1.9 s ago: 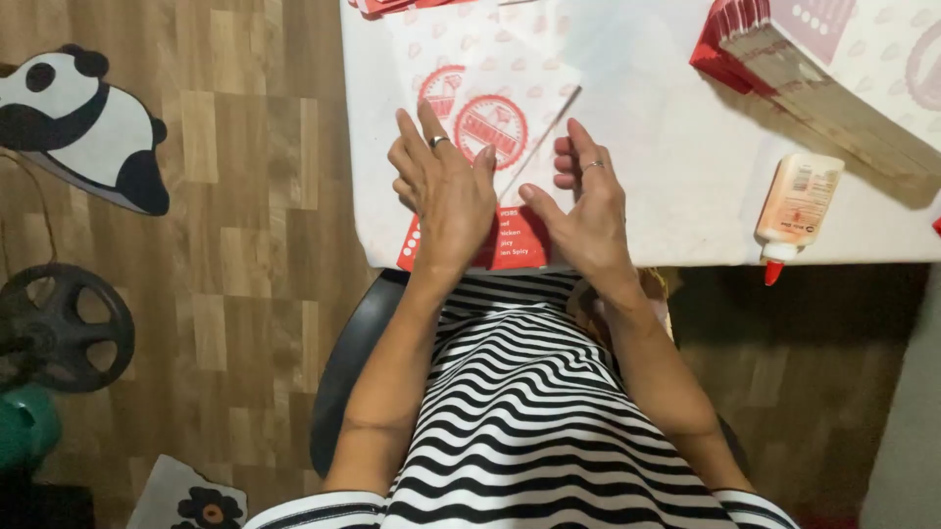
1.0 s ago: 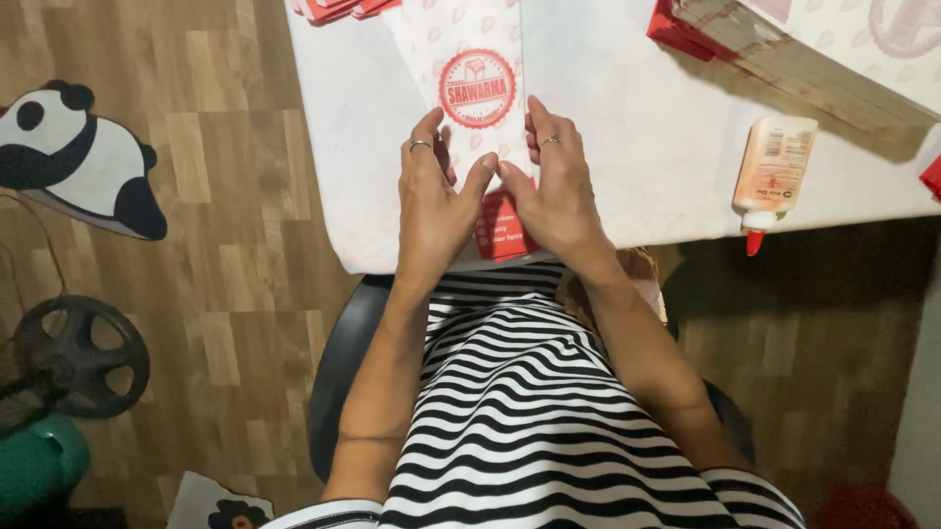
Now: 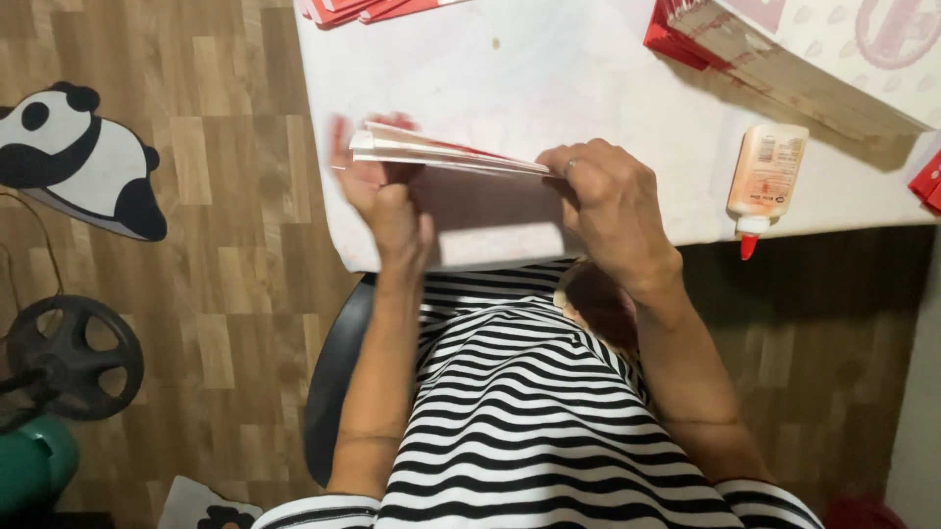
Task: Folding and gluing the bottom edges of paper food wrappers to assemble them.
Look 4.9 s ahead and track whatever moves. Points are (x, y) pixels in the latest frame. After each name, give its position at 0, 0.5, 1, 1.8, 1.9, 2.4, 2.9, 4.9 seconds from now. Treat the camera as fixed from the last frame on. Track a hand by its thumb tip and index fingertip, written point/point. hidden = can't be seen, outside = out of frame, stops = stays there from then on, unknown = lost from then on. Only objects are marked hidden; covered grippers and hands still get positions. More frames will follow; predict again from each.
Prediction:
stack of red and white shawarma wrappers: (463, 156) (521, 187) (526, 180) (529, 169) (527, 171) (585, 265) (584, 304) hidden
left hand: (424, 152)/(339, 123) (462, 182)/(429, 111) (459, 167)/(429, 109) (451, 167)/(430, 126) (449, 168)/(428, 127) (545, 262)/(486, 164) (708, 403)/(680, 387) (409, 32)/(408, 26)
right hand: (538, 178)/(547, 177) (599, 219)/(668, 149) (670, 200)/(671, 187) (631, 215)/(656, 172) (634, 207)/(646, 185) (709, 289)/(750, 260) (680, 376)/(720, 373) unknown

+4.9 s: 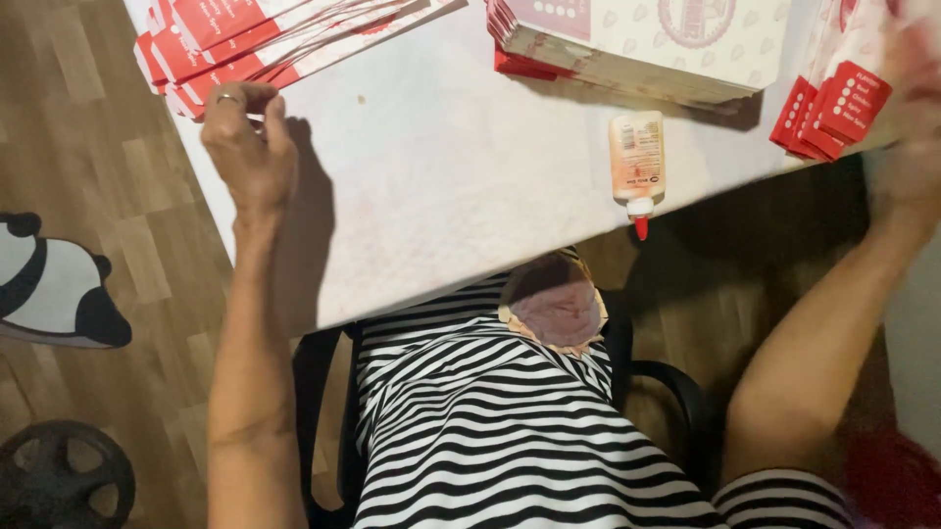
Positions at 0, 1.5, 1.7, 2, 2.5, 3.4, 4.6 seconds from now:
glue bottle with red tip: (637, 165) (637, 165) (637, 165) (637, 165) (638, 168) (637, 179) (619, 176)
red and white shawarma wrapper: hidden hidden hidden (352, 101) (449, 136) (457, 139) (459, 140)

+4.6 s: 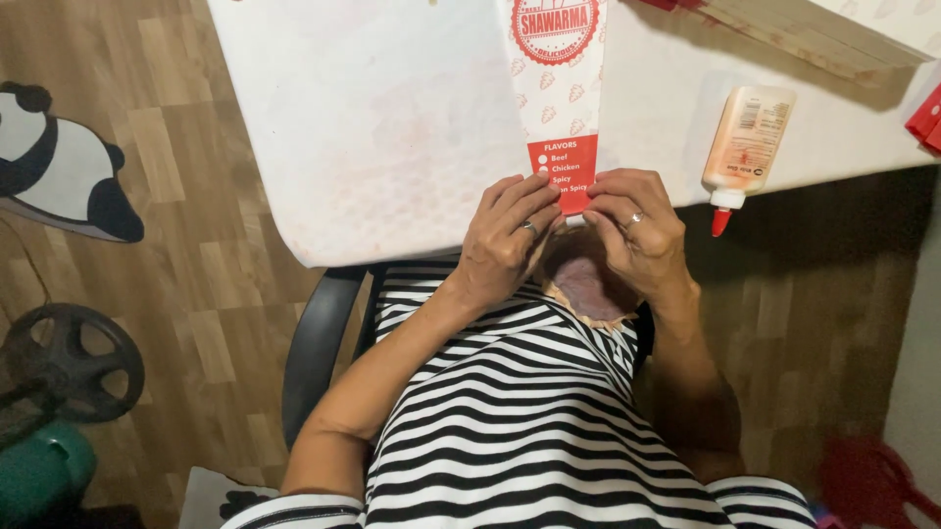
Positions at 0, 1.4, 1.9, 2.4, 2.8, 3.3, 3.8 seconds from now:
red and white shawarma wrapper: hidden hidden hidden outside (495, 51) (502, 79) (503, 81)

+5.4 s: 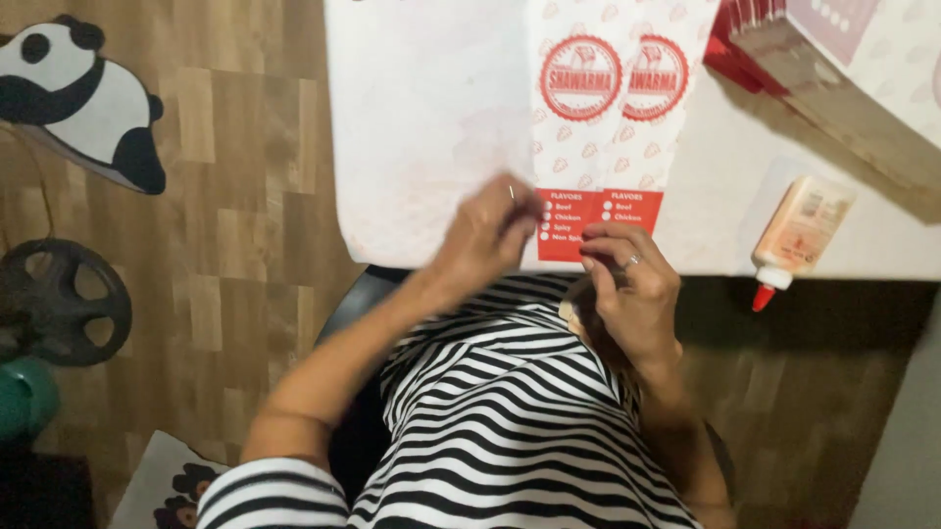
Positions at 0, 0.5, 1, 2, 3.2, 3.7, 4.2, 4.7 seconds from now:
left hand: (529, 213)/(533, 212) outside unknown
right hand: (583, 254)/(581, 248) (582, 255)/(579, 251) (583, 254)/(577, 249) (580, 256)/(575, 248) (583, 256)/(579, 246) (563, 269)/(554, 259) (522, 279)/(515, 269) (522, 275)/(515, 267)

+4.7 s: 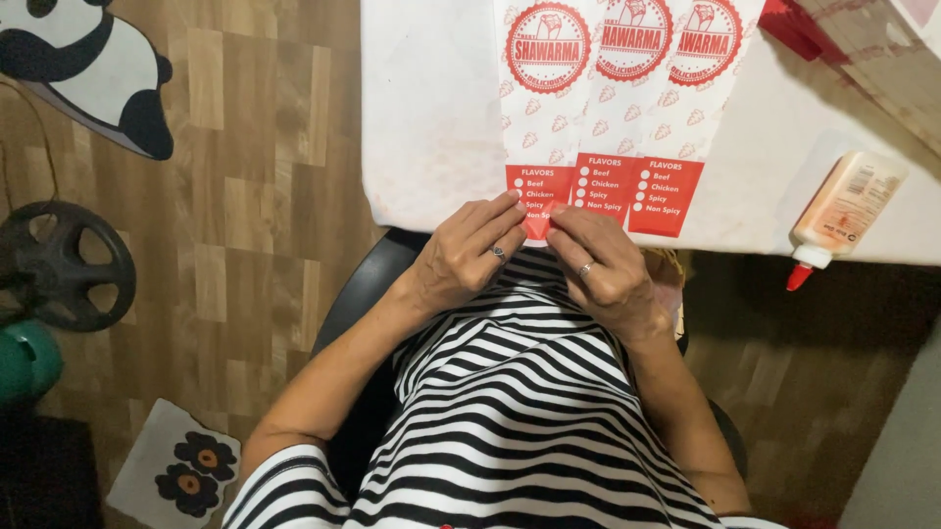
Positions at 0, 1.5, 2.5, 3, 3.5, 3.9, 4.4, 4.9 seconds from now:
left hand: (526, 232)/(525, 227) (525, 223)/(522, 218) (530, 233)/(526, 224) (531, 227)/(521, 229) (533, 224)/(526, 218) (508, 217)/(531, 184) (553, 235)/(536, 172) (550, 232)/(537, 167)
right hand: (557, 241)/(548, 233) (576, 104)/(605, 57) (554, 233)/(554, 233) (549, 223)/(560, 228) (555, 220)/(562, 223) (595, 217)/(600, 205) (589, 231)/(595, 214) (587, 231)/(597, 228)

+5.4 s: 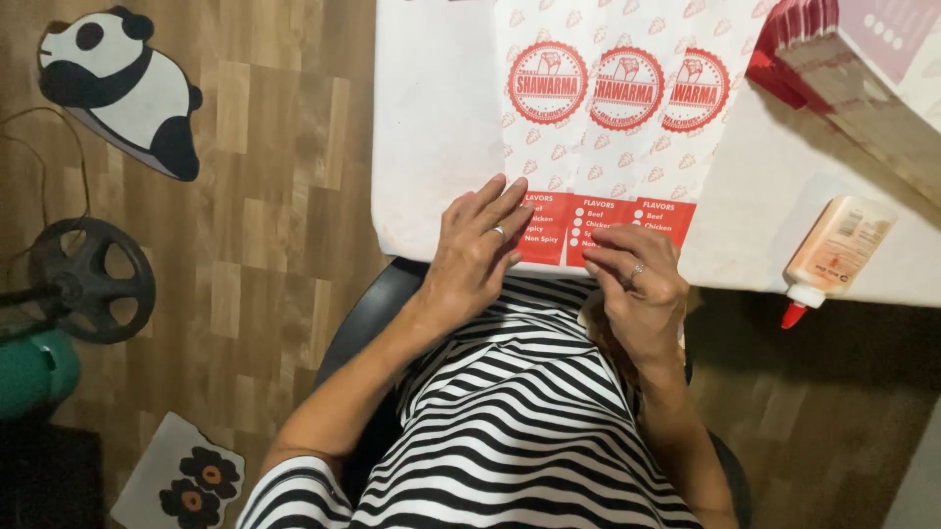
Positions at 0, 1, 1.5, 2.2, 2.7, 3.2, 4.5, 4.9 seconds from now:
red and white shawarma wrapper: hidden hidden (518, 16) (527, 41) (497, 112) (483, 125) stops
red and white shawarma wrapper: hidden hidden (451, 22) (452, 46) (424, 102) (411, 121) stops
left hand: (524, 251)/(531, 207) (454, 10)/outside (401, 39)/(399, 33) (433, 104)/(434, 77) (418, 201)/(416, 173) (404, 219)/(393, 182) (462, 259)/(463, 249) (462, 263)/(463, 256)
right hand: (584, 259)/(587, 252) (583, 264)/(587, 259) (588, 260)/(586, 254) (502, 81)/(528, 90) (498, 217)/(523, 180) (497, 231)/(506, 196) (484, 256)/(485, 254) (484, 260)/(487, 262)

